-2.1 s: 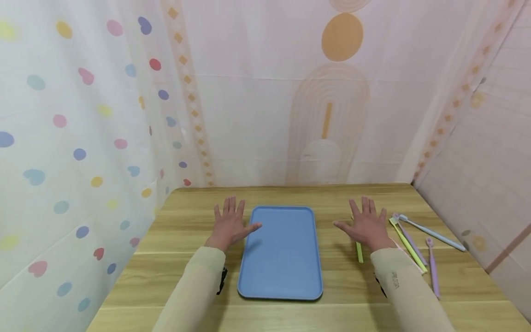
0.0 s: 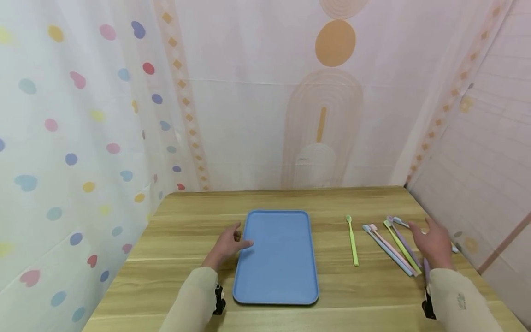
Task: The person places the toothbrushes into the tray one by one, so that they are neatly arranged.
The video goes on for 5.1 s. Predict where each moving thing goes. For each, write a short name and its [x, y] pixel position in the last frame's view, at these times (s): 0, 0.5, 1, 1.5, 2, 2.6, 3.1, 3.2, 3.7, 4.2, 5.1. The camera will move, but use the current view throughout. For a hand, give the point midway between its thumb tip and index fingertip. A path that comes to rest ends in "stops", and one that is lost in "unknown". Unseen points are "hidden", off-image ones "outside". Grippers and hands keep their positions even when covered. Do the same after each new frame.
purple toothbrush: [427, 270] [427, 270] [427, 270] [426, 267] [426, 267] [426, 265] [426, 265] [426, 264] [425, 255] [384, 234] [292, 227]
right hand: [405, 219] [419, 240] [417, 254] [412, 259] [413, 259] [412, 258] [412, 258] [412, 259] [410, 251] [371, 228] [279, 221]

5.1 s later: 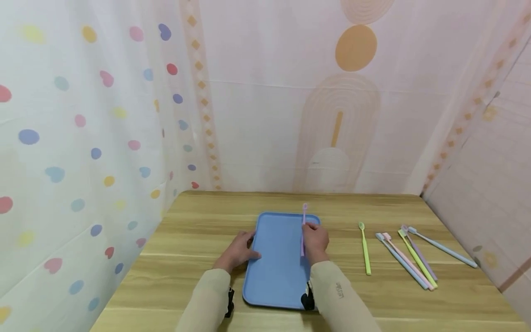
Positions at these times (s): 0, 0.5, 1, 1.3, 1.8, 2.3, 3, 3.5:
purple toothbrush: [304, 230] [284, 235] [271, 241] [268, 243] [264, 247] stops
right hand: [291, 224] [271, 230] [259, 236] [257, 239] [254, 242] [256, 240] [289, 221] [331, 211]

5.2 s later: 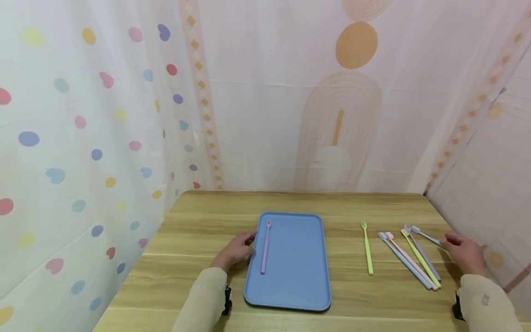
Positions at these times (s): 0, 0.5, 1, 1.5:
light blue toothbrush: [444, 245] [443, 249] [447, 237] [419, 226]
right hand: [431, 236] [424, 244] [429, 232] [403, 220]

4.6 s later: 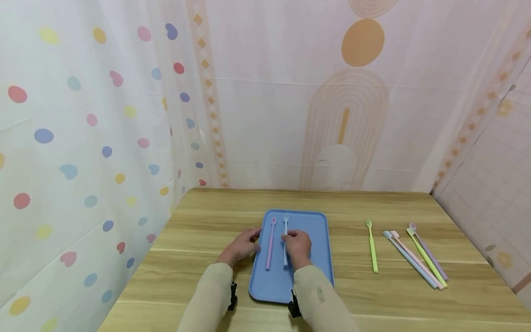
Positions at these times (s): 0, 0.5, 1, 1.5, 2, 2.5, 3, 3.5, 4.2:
right hand: [272, 234] [267, 237] [265, 238] [273, 226] [298, 209] [336, 200] [379, 207] [415, 221] [417, 242]

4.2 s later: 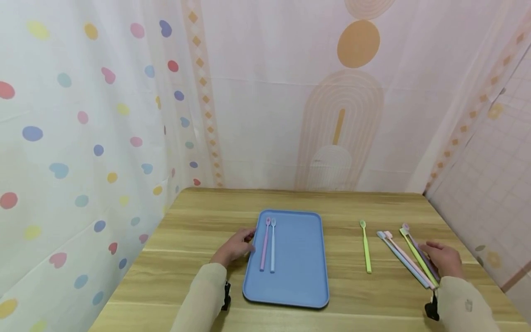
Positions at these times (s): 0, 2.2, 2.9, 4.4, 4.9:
purple toothbrush: [422, 252] [424, 239] [407, 231] [351, 223] [331, 225]
right hand: [409, 242] [410, 234] [393, 225] [338, 221] [318, 222]

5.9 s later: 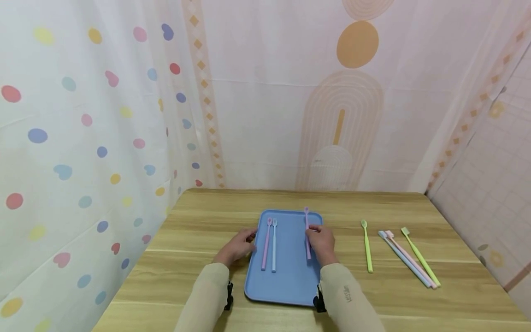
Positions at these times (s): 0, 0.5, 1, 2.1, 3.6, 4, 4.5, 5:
purple toothbrush: [308, 234] [298, 238] [288, 242] [282, 246] stops
right hand: [295, 229] [285, 234] [275, 237] [271, 239] [322, 222] [345, 229] [355, 237] [351, 244]

